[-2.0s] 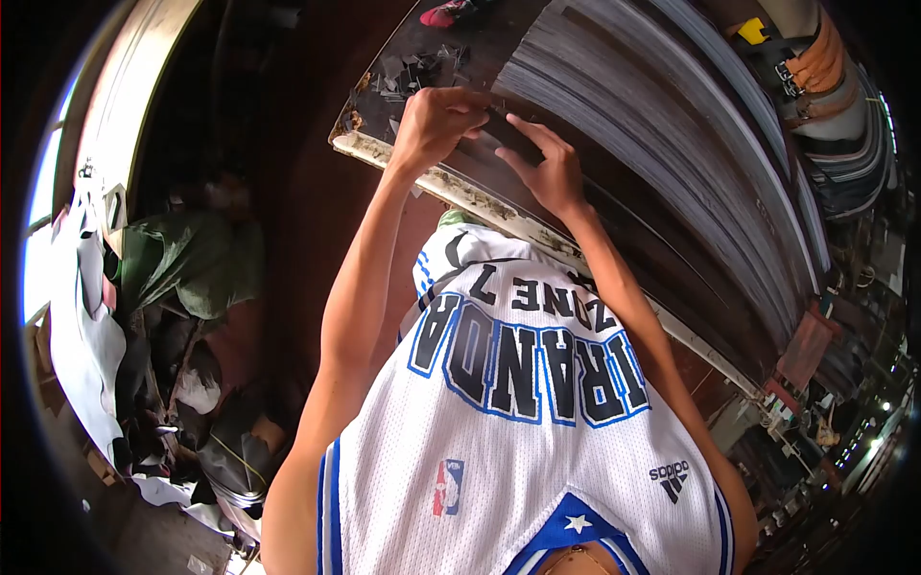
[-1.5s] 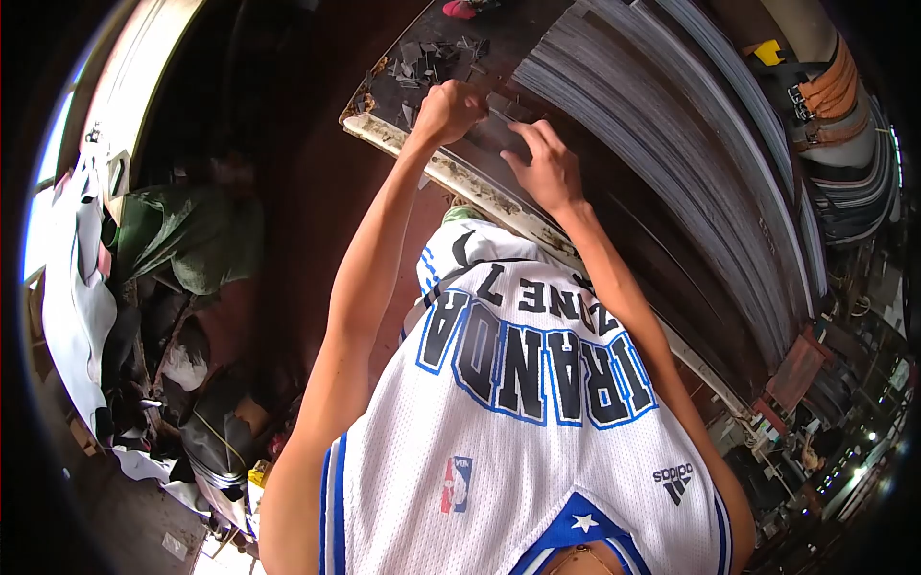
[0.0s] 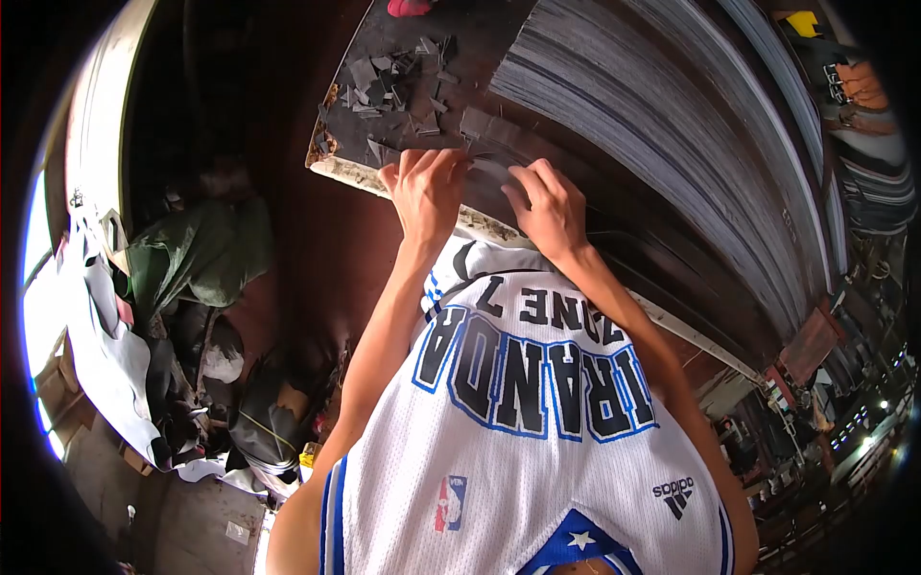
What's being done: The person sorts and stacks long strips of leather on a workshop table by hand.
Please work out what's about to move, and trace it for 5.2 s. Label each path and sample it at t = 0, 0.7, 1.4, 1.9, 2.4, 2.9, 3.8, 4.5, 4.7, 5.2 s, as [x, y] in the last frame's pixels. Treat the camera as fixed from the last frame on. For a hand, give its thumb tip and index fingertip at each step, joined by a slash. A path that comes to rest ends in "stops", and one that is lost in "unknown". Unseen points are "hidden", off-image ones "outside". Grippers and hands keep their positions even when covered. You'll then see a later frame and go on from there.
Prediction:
bundle of long dark brown leather strips: [604, 236] [615, 232] [626, 242] [627, 244] [629, 250] [632, 253] [630, 246] stops
left hand: [465, 167]/[461, 156] [461, 160]/[459, 153] [472, 157]/[466, 148] [471, 155]/[465, 147] [470, 175]/[467, 166] [466, 172]/[462, 164] [474, 149]/[470, 140] stops
right hand: [510, 188]/[514, 170] [517, 192]/[526, 177] [546, 200]/[558, 192] [544, 200]/[557, 192] [551, 198]/[562, 183] [554, 202]/[569, 196] [550, 202]/[561, 185] [551, 199]/[545, 172] [547, 195]/[544, 171] [539, 185]/[539, 171]

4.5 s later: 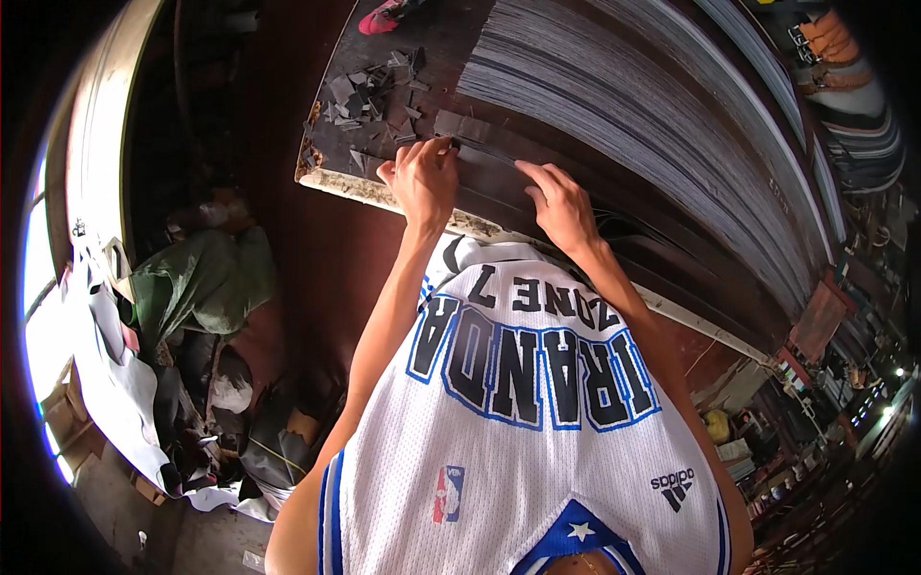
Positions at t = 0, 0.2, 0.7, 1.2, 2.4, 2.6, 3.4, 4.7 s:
bundle of long dark brown leather strips: [612, 223] [611, 222] [610, 222] [609, 222] [606, 218] [622, 218] [612, 207] [686, 238]
left hand: [453, 150]/[445, 141] [451, 149]/[444, 140] [452, 149]/[445, 141] [449, 148]/[443, 141] [464, 161]/[460, 156] [484, 135]/[488, 121] [310, 79]/[318, 67] [233, 75]/[243, 71]
right hand: [531, 190]/[522, 163] [526, 186]/[520, 162] [517, 177]/[515, 163] [519, 169]/[516, 159] [485, 186]/[504, 145] [510, 164]/[527, 140] [647, 243]/[667, 234] [793, 345]/[804, 333]

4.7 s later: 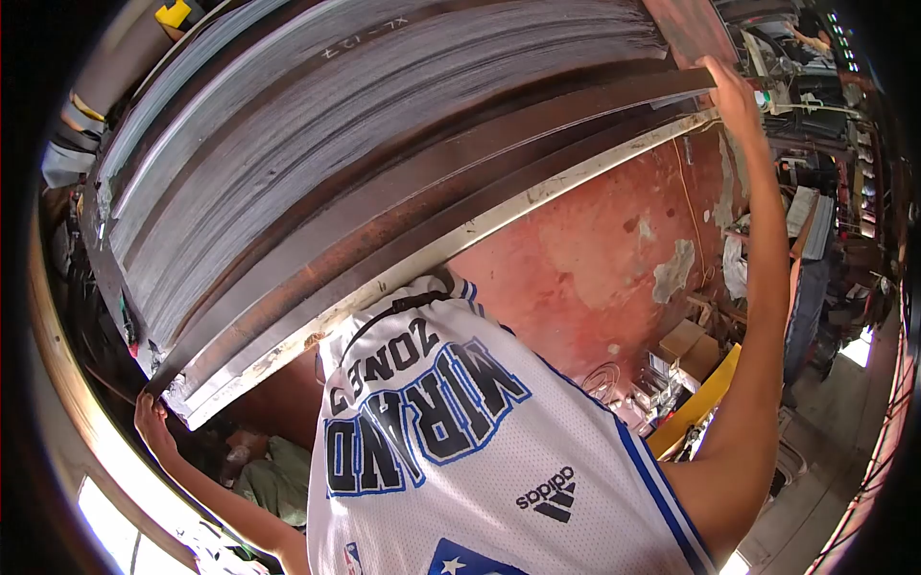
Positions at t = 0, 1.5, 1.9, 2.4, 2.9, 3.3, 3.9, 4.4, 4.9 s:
bundle of long dark brown leather strips: [396, 187] [385, 263] [400, 255] [396, 258] [420, 249] [298, 338] [304, 297] [309, 280] [315, 296]
left hand: [146, 394]/[148, 386] [174, 450]/[173, 445] [164, 444]/[168, 442] [173, 440]/[171, 437] [192, 432]/[186, 421] [191, 426]/[192, 423] [181, 393]/[182, 383] [188, 371]/[190, 362] [188, 374]/[190, 365]
right hand: [711, 85]/[703, 61] [678, 116]/[670, 103] [686, 118]/[679, 106] [647, 145]/[628, 108] [569, 174]/[556, 155] [471, 240]/[440, 211] [509, 184]/[493, 161] [468, 199]/[453, 178] [281, 318]/[259, 295]

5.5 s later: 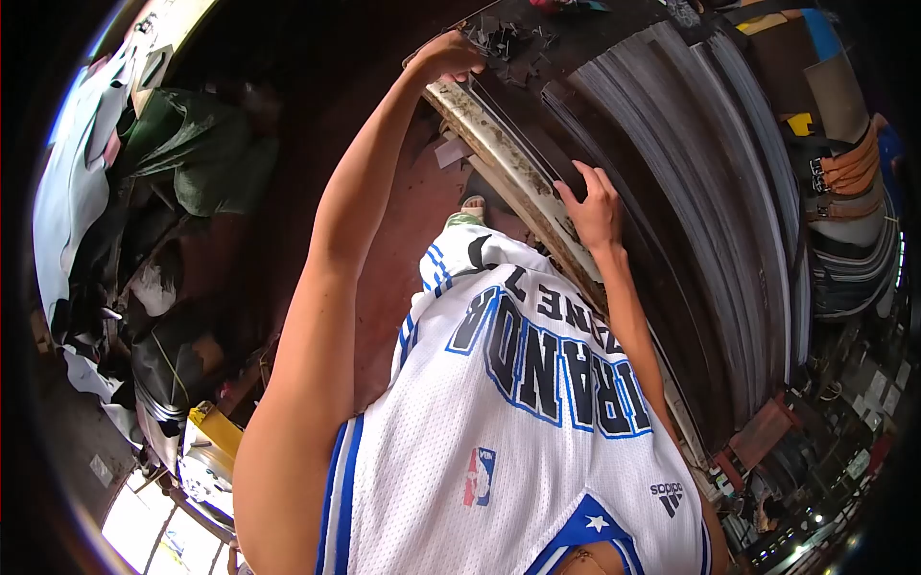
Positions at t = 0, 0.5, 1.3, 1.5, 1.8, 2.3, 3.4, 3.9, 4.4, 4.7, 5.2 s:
bundle of long dark brown leather strips: [591, 208] [593, 212] [592, 211] [592, 211] [591, 210] [594, 212] [600, 231] [593, 235] [582, 220] [574, 217] [564, 219]
left hand: [478, 66]/[475, 68] [474, 77]/[467, 78] [474, 81]/[466, 78] [474, 82]/[467, 79] [470, 77]/[475, 66] [474, 86]/[484, 82] [494, 115]/[510, 105] [508, 128]/[517, 123] [477, 116]/[487, 110] [462, 108]/[473, 102] [435, 91]/[446, 88]
right hand: [560, 183]/[576, 162] [561, 185]/[581, 169] [561, 193]/[578, 176] [561, 194]/[578, 178] [561, 193]/[577, 178] [563, 195]/[580, 180] [563, 194]/[578, 181] [559, 195]/[575, 179] [575, 238]/[595, 211] [585, 259]/[604, 234] [597, 286]/[618, 261]

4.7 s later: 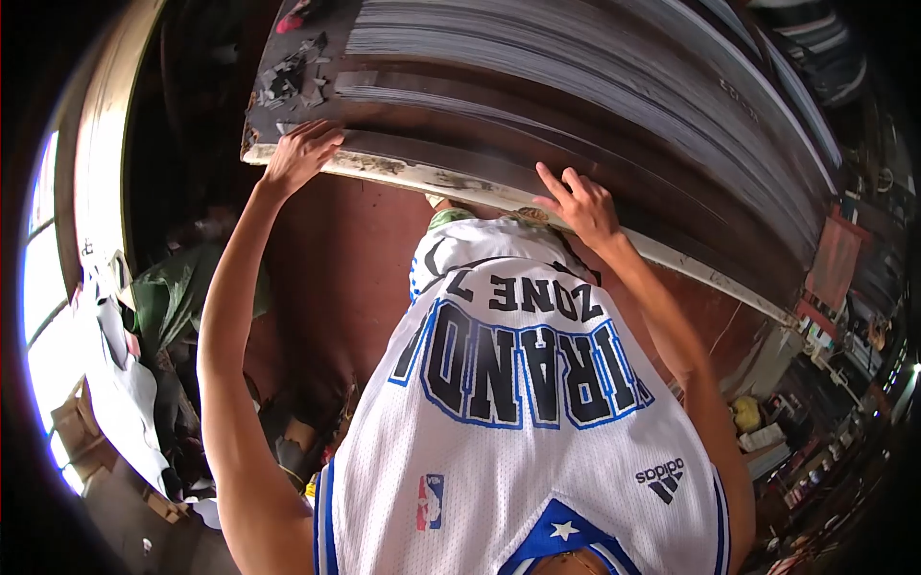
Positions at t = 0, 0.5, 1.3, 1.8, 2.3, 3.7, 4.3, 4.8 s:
bundle of long dark brown leather strips: [497, 170] [490, 176] [526, 203] [550, 216] [567, 222] [614, 242] [613, 240] [580, 223]
left hand: [331, 147]/[334, 138] [304, 150]/[307, 142] [260, 164]/[265, 156] [238, 170]/[243, 163] [235, 171]/[238, 164] [226, 174]/[228, 168] [228, 171]/[230, 166] [245, 167]/[245, 161]
right hand: [538, 200]/[540, 165] [570, 216]/[573, 182] [657, 265]/[662, 234] [711, 292]/[717, 264] [727, 295]/[732, 267] [759, 316]/[769, 287] [751, 309]/[765, 279] [733, 296]/[737, 275]

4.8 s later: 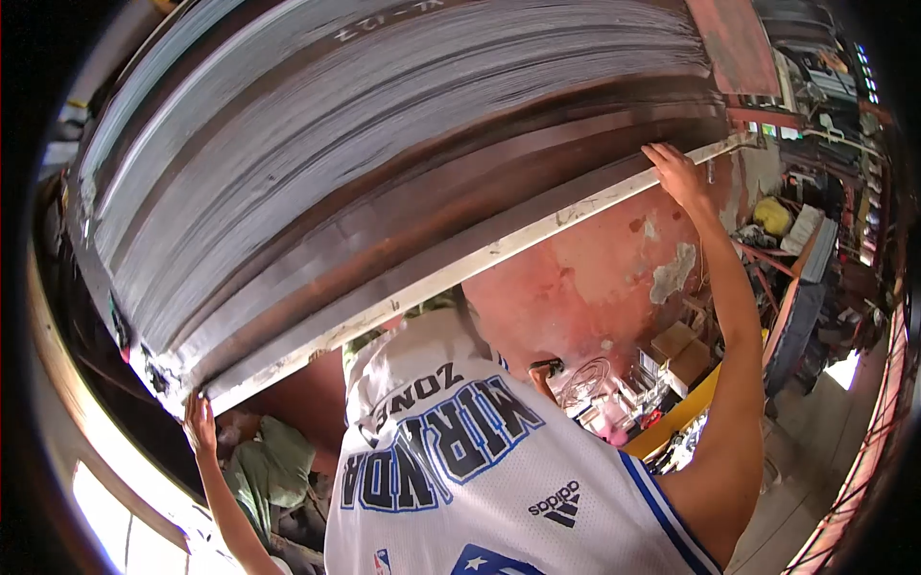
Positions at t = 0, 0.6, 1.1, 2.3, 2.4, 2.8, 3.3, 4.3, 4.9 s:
bundle of long dark brown leather strips: [427, 260] [446, 238] [407, 257] [335, 263] [356, 227] [320, 271] [330, 277] [425, 224] [433, 223]
left hand: [204, 404]/[201, 400] [204, 390]/[201, 386] [209, 389]/[204, 382] [254, 323]/[246, 318] [246, 326]/[232, 320] [194, 356]/[182, 353] [239, 328]/[224, 315] [268, 319]/[260, 311] [183, 409]/[173, 400]
right hand: [656, 168]/[645, 145] [554, 208]/[546, 181] [528, 220]/[516, 188] [482, 205]/[463, 179] [462, 212]/[439, 181] [345, 269]/[321, 251] [346, 264]/[334, 255] [429, 235]/[419, 217] [670, 130]/[670, 132]

